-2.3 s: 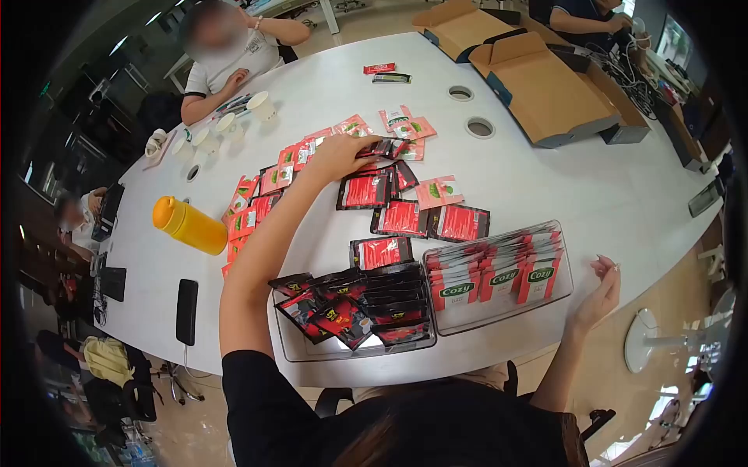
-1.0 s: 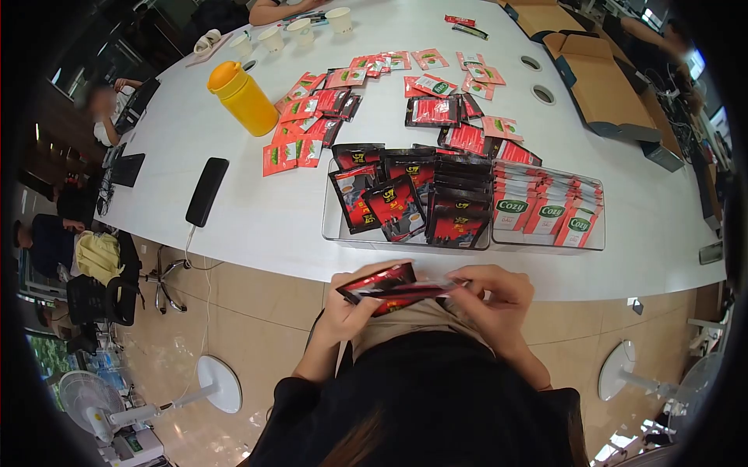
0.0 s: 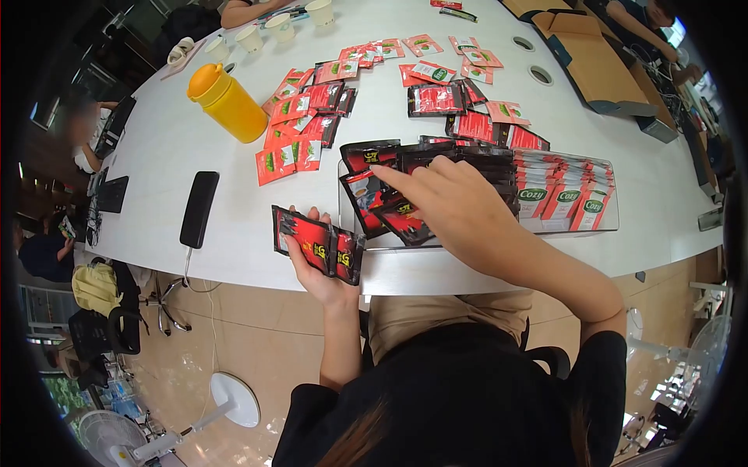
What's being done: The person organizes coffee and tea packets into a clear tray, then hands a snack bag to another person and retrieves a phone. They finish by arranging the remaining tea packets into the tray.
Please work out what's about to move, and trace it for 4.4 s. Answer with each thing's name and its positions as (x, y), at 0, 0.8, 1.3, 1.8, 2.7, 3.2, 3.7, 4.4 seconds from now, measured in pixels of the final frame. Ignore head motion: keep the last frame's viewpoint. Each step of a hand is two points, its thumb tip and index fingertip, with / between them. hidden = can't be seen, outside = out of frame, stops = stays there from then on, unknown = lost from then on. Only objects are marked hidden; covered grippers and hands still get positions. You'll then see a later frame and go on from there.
bunch of black and red coffee packets: (318, 244) (321, 246) (322, 246) (316, 252) (292, 262) (285, 230) (288, 232) (282, 237)
black and red coffee packet: hidden hidden hidden hidden (426, 168) (358, 219) (367, 216) (359, 192)
left hand: (283, 240)/(293, 208) (283, 241)/(295, 212) (283, 242)/(295, 213) (285, 261)/(275, 227) (283, 267)/(264, 251) (295, 238)/(267, 227) (290, 240)/(277, 229) (292, 246)/(268, 239)
right hand: (430, 212)/(393, 176) (418, 199)/(415, 191) (425, 193)/(413, 171) (418, 223)/(398, 183) (458, 178)/(465, 141) (359, 213)/(352, 187) (387, 216)/(343, 141) (380, 179)/(352, 142)

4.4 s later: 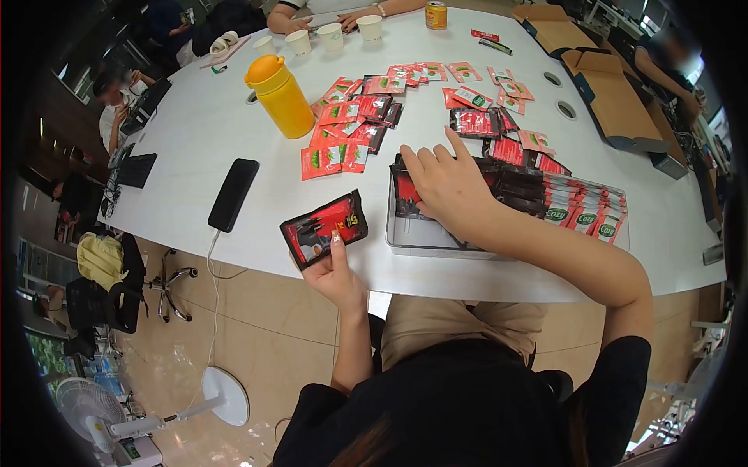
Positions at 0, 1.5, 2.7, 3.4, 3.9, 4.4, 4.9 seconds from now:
bunch of black and red coffee packets: (324, 229) (412, 181) (424, 216) stops
black and red coffee packet: hidden hidden (415, 159) (424, 135) (480, 159) (431, 123) (415, 158)
left hand: (336, 236)/(312, 227) (394, 207)/(414, 142) (415, 222)/(406, 180) (415, 221)/(400, 181) (426, 213)/(420, 173) (421, 197)/(402, 160) (405, 188)/(388, 172)
right hand: (427, 185)/(408, 148) (427, 209)/(427, 200) (433, 156)/(443, 147) (455, 110)/(448, 101) (506, 108)/(506, 96) (454, 121)/(443, 72) (463, 161)/(454, 130)

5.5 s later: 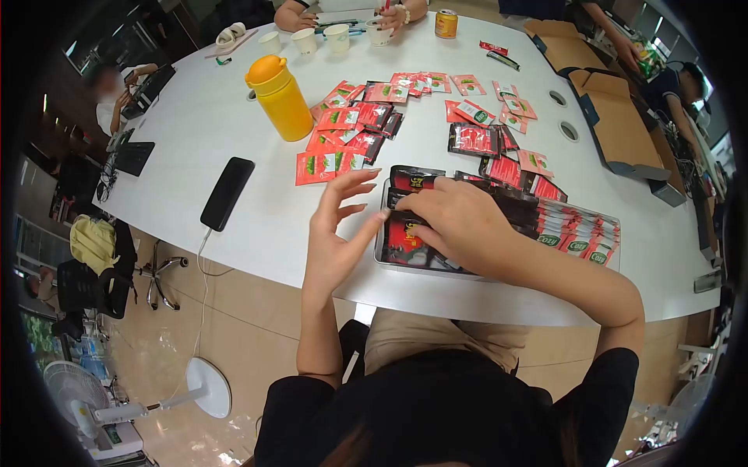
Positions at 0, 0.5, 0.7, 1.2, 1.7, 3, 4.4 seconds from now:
black and red coffee packet: (406, 231) (420, 235) (420, 224) (415, 219) (411, 232) stops
small stack of black and red coffee packets: (473, 139) (473, 139) (473, 139) (473, 139) (476, 138) (346, 114) (358, 125)
left hand: (386, 216)/(367, 173) (410, 241)/(443, 162) (409, 229)/(438, 167) (427, 225)/(446, 154) (390, 144)/(391, 131) (329, 124)/(352, 100) (350, 105)/(367, 100)
right hand: (421, 234)/(408, 214) (438, 286)/(467, 277) (438, 287)/(473, 271) (488, 271)/(484, 251) (498, 145)/(505, 129) (380, 156)/(354, 88) (446, 173)/(470, 156)

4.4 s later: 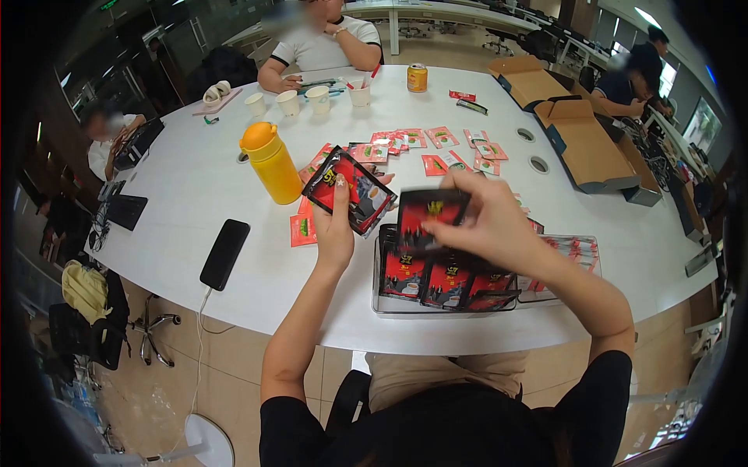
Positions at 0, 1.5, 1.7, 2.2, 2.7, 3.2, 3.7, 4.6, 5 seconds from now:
small stack of black and red coffee packets: (348, 190) (414, 249) (462, 226) (470, 234) (440, 286) (436, 286) (438, 276) (442, 287) (442, 287)
left hand: (343, 175)/(356, 169) (429, 262)/(437, 231) (417, 287)/(438, 208) (398, 281)/(428, 217) (398, 270)/(428, 218) stops
right hand: (429, 228)/(448, 211) (443, 249)/(446, 235) (463, 232)/(470, 215) (494, 231)/(487, 203) (445, 287)/(433, 236) (451, 285)/(442, 213) (450, 262)/(442, 215) unknown

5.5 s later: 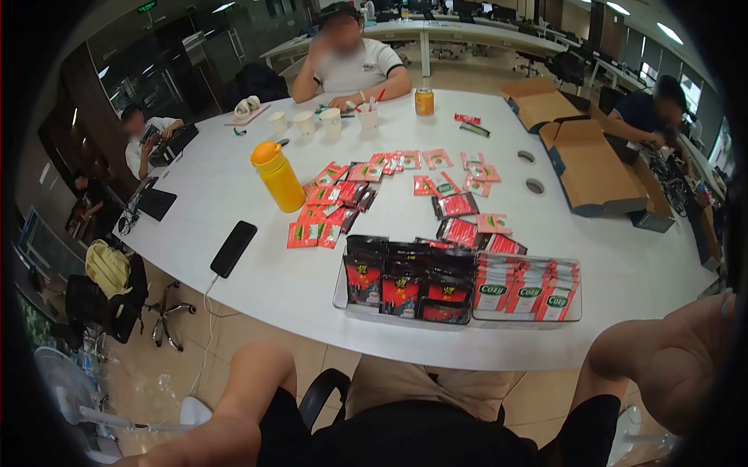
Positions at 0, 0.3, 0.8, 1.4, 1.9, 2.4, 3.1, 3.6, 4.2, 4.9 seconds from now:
bunch of pink Cozy tea packets: (385, 162) (385, 162) (385, 162) (392, 150) (386, 160) (384, 165) (400, 145) (429, 176) (443, 190) (457, 206)
pink Cozy tea packets: (483, 173) (483, 173) (483, 173) (483, 173) (483, 173) (483, 172) (447, 155) (483, 193) (491, 293) (490, 300)

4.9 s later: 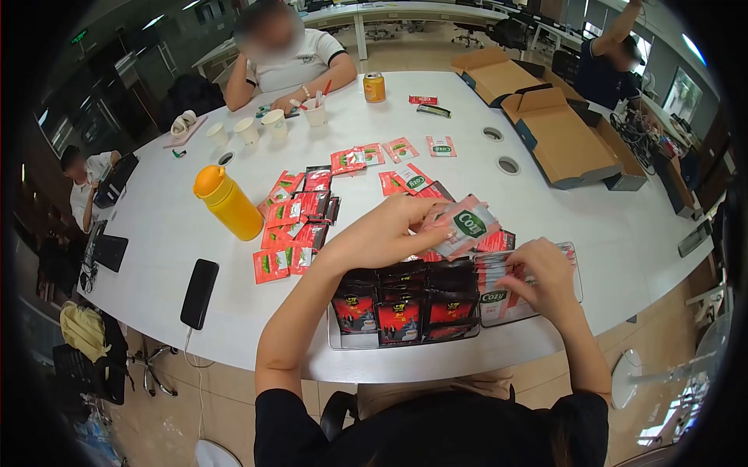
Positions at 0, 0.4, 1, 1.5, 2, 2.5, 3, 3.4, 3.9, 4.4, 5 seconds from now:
bunch of pink Cozy tea packets: (464, 225) (485, 262) (462, 250) (494, 280) (554, 290) stops
handful of black and red coffee packets: (429, 200) (429, 200) (429, 200) (429, 200) (429, 200) (429, 200) (429, 200) (432, 198) (432, 201) (425, 208) (267, 205)
left hand: (450, 236)/(452, 225) (477, 277)/(496, 247) (454, 262)/(480, 242) (477, 296)/(497, 266) (461, 292)/(490, 253) (457, 291)/(483, 256) (406, 211)/(416, 183) (418, 254)/(441, 204) (427, 223)/(442, 200) (419, 222)/(439, 204) (268, 226)/(269, 211)
right hand: (499, 288)/(516, 262) (514, 259)/(527, 250) (538, 289)/(547, 280) (513, 290)/(521, 273) (572, 288)/(575, 263) (561, 294)/(556, 230) (592, 268)/(596, 250) (604, 278)/(597, 270) (600, 278)/(596, 271) (596, 282)/(596, 272) (618, 313)/(620, 298)

